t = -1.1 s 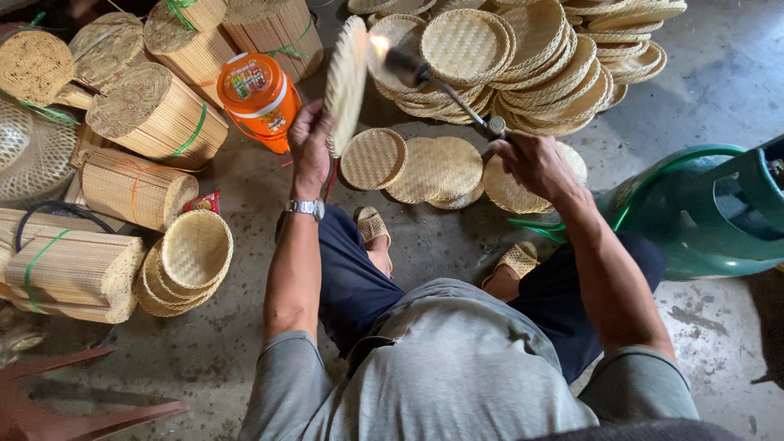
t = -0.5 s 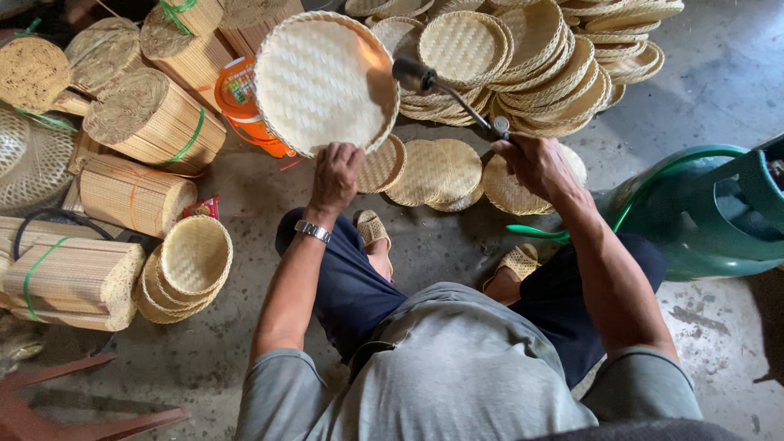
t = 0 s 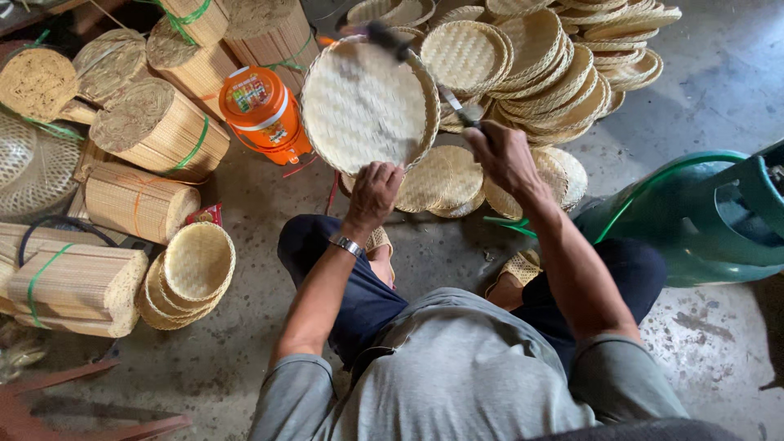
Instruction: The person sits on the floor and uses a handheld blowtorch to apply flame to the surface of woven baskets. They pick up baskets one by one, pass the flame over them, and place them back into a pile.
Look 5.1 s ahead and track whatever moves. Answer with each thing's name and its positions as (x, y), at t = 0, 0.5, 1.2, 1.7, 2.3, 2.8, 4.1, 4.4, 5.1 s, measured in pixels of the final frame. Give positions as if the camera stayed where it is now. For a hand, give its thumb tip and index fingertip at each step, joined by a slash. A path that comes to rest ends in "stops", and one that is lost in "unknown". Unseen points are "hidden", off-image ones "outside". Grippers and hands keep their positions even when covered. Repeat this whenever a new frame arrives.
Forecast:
handheld gas blowtorch: (439, 88) (501, 73) (464, 103) (453, 146) (442, 111) (490, 100) (436, 110) (457, 86) (502, 83)
round woven bamboo basket: (369, 105) (437, 139) (406, 151) (334, 93) (378, 100) (375, 100) (353, 95) (253, 145) (183, 286)
left hand: (394, 180)/(398, 168) (416, 169)/(404, 140) (352, 152)/(355, 159) (303, 141)/(302, 135) (340, 144)/(341, 145) (336, 140)/(337, 141) (316, 145)/(317, 139) (213, 185)/(208, 180) (353, 142)/(351, 138)
right hand: (466, 131)/(472, 144) (491, 128)/(508, 123) (492, 152)/(499, 160) (489, 190)/(498, 190) (479, 150)/(482, 158) (513, 143)/(521, 156) (494, 152)/(484, 163) (487, 131)/(495, 157) (520, 127)/(522, 144)

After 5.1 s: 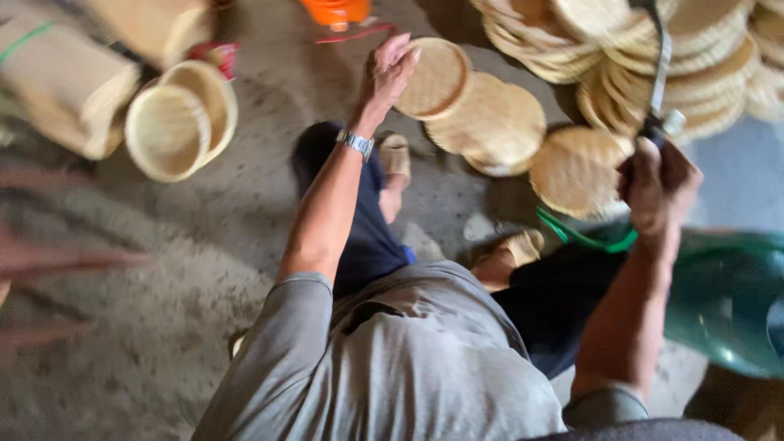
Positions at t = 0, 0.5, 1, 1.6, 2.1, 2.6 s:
handheld gas blowtorch: (662, 67) (715, 82) (735, 97) (634, 87) (581, 132) (610, 135)
round woven bamboo basket: (432, 78) (432, 78) (425, 81) (437, 34) outside outside
left hand: (419, 52)/(417, 42) (437, 122)/(423, 123) (416, 110)/(412, 119) (425, 89)/(416, 85) (423, 52)/(414, 40) (413, 43)/(412, 36)
right hand: (645, 141)/(630, 160) (686, 156)/(660, 173) (695, 174)/(672, 185) (622, 163)/(619, 169) (578, 199)/(579, 201) (606, 206)/(601, 214)

